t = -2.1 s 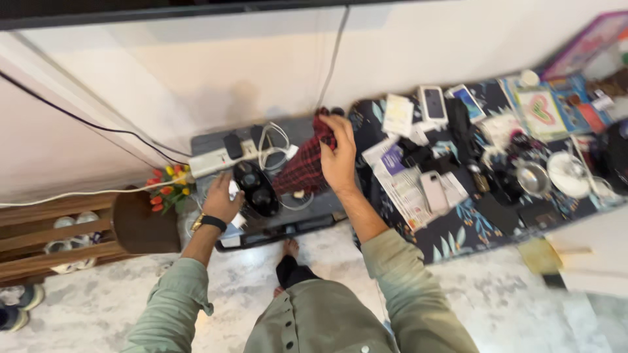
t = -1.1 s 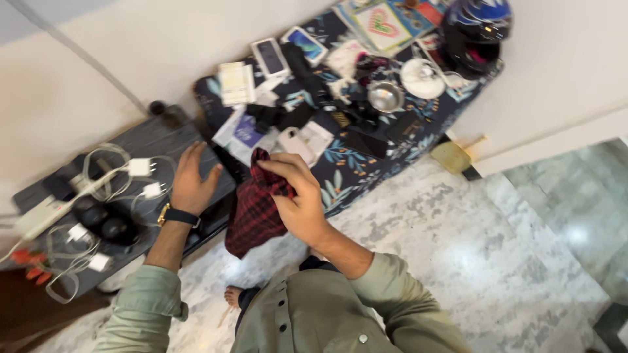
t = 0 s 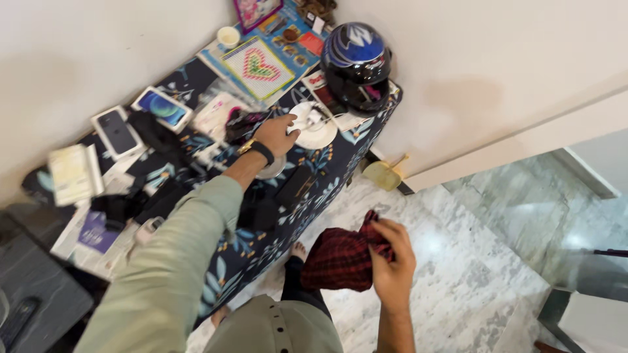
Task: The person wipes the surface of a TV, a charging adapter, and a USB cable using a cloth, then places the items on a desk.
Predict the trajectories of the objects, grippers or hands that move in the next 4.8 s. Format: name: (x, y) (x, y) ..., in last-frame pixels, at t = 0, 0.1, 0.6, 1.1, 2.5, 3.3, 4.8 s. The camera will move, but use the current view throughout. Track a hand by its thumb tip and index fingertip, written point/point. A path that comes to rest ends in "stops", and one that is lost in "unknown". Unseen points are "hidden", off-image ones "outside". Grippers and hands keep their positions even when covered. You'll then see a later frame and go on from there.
red and black plaid cloth: (342, 258) (349, 246) (361, 208) (373, 191) (105, 340) outside outside
left hand: (298, 133)/(294, 118) (302, 126)/(298, 117) (320, 127)/(312, 122) (317, 133)/(312, 118) outside outside outside
right hand: (372, 246)/(374, 225) (375, 243)/(376, 220) (389, 211)/(388, 189) (405, 194)/(411, 174) (126, 267)/(112, 259) outside unknown

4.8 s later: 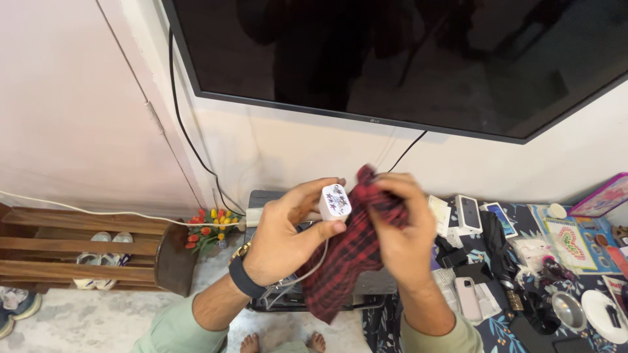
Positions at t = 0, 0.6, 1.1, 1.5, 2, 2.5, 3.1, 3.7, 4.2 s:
red and black plaid cloth: (348, 250) (363, 249) (379, 265) (364, 253) (372, 251) (357, 249) (351, 265) (346, 281) (355, 268)
white charging adapter with USB cable: (335, 203) (339, 216) (346, 218) (349, 218) (349, 195) (365, 194) (361, 206) (321, 166) (316, 170)
left hand: (343, 228)/(337, 181) (358, 231)/(349, 189) (358, 233)/(350, 195) (360, 229)/(359, 193) (350, 203)/(357, 169) (372, 206)/(371, 171) (379, 221)/(372, 187) (337, 170)/(319, 132) (347, 192)/(323, 149)
right hand: (370, 206)/(376, 185) (378, 230)/(362, 205) (405, 230)/(393, 207) (381, 234)/(372, 207) (398, 223)/(403, 201) (355, 236)/(369, 215) (351, 232)/(362, 214) (351, 232)/(350, 226) (352, 225)/(352, 220)

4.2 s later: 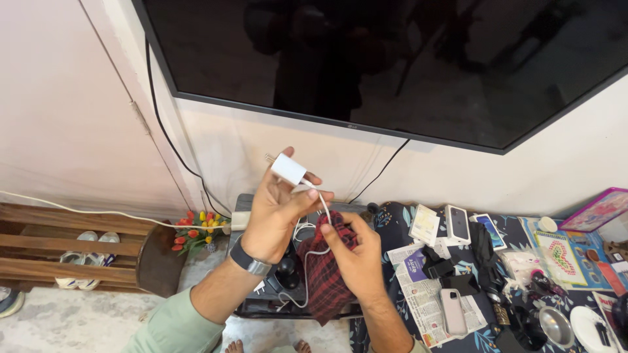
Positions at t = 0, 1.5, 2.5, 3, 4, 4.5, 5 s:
red and black plaid cloth: (326, 272) (343, 256) (319, 282) (313, 290) (329, 286) (330, 252) (330, 246)
white charging adapter with USB cable: (289, 171) (274, 268) (275, 241) (274, 309) (303, 262) (303, 277) (307, 240)
left hand: (314, 193)/(296, 150) (280, 232)/(282, 236) (271, 242)/(272, 246) (288, 281)/(276, 297) (289, 259)/(292, 274) (310, 214)/(316, 230) (317, 209)/(319, 220)
right hand: (324, 227)/(325, 222) (372, 218)/(372, 203) (320, 267)/(317, 247) (313, 282)/(306, 260) (330, 265)/(326, 247) (335, 221)/(332, 203) (329, 216)/(327, 198)

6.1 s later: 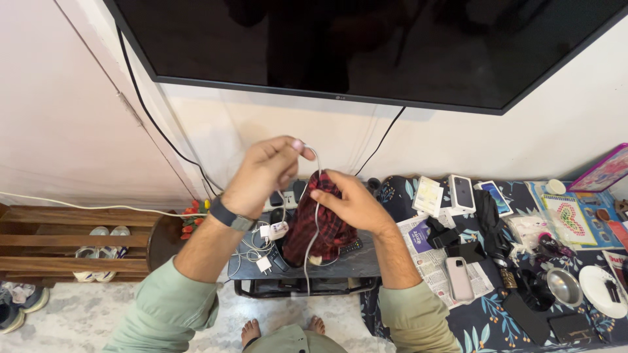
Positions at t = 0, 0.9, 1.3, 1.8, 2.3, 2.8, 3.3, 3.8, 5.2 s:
red and black plaid cloth: (319, 227) (330, 219) (334, 225) (354, 200) (332, 219) (339, 227) (329, 234) (337, 222) (316, 229)
white charging adapter with USB cable: (277, 230) (267, 236) (295, 231) (270, 250) (255, 278) (317, 251) (251, 250) (270, 259) (283, 241)
left hand: (299, 144)/(312, 159) (311, 139)/(318, 160) (269, 107)/(291, 126) (307, 169)/(317, 184) (329, 150)/(346, 165) (269, 87)/(301, 76) (306, 118)/(318, 118) (355, 196)/(341, 192) (284, 96)/(291, 102)
right hand: (313, 195)/(314, 189) (328, 182)/(332, 177) (327, 190)/(333, 185) (357, 154)/(364, 149) (334, 171)/(345, 165) (334, 188)/(344, 184) (361, 182)/(356, 183) (357, 169)/(355, 173) (317, 205)/(317, 194)

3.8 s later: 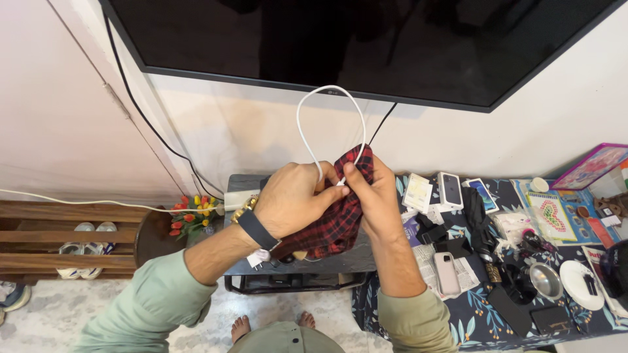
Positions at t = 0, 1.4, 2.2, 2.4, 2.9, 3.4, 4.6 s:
red and black plaid cloth: (329, 218) (307, 225) (315, 227) (317, 230) (319, 223) (364, 248) (416, 324)
white charging adapter with USB cable: (261, 254) (274, 236) (285, 210) (284, 206) (298, 185) (283, 211) (342, 177)
left hand: (347, 191)/(334, 187) (279, 88)/(286, 95) (306, 191)/(300, 179) (309, 181)/(307, 182) (313, 156)/(310, 158) (324, 146)/(321, 158) (351, 156)/(346, 159)
right hand: (350, 164)/(347, 169) (309, 201)/(309, 190) (314, 192)/(315, 177) (315, 188)/(314, 171) (317, 185)/(319, 166) (386, 233)/(388, 226) (448, 321)/(450, 317)

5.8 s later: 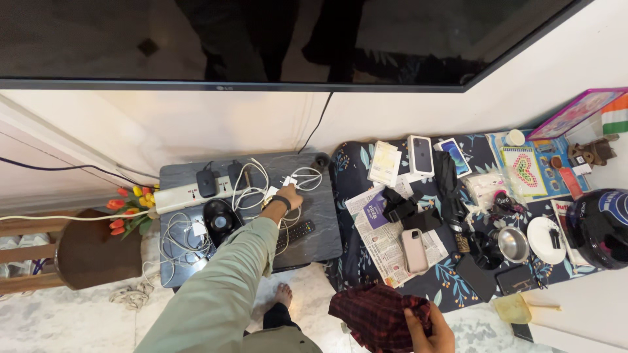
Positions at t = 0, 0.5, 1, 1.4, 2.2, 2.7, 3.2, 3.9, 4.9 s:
red and black plaid cloth: (378, 316) (378, 310) (357, 284) (355, 282) (323, 255) (276, 241) (274, 274) (287, 280) (278, 263)
white charging adapter with USB cable: (201, 267) (201, 267) (201, 267) (201, 267) (201, 267) (201, 267) (192, 254) (203, 259) (155, 195)
left hand: (302, 197)/(293, 185) (289, 197)/(286, 193) (291, 196)/(292, 188) (299, 204)/(296, 181) (235, 199)/(230, 180) (166, 240)/(157, 227) (213, 260)/(215, 254) (209, 261)/(217, 246) (173, 176)/(194, 167)
right hand: (409, 314)/(413, 304) (406, 305)/(418, 294) (377, 277)/(382, 268) (375, 270)/(378, 262) (345, 237)/(343, 228) (290, 214)/(287, 207) (299, 249)/(296, 244) (316, 259)/(315, 254) (302, 239)/(300, 234)

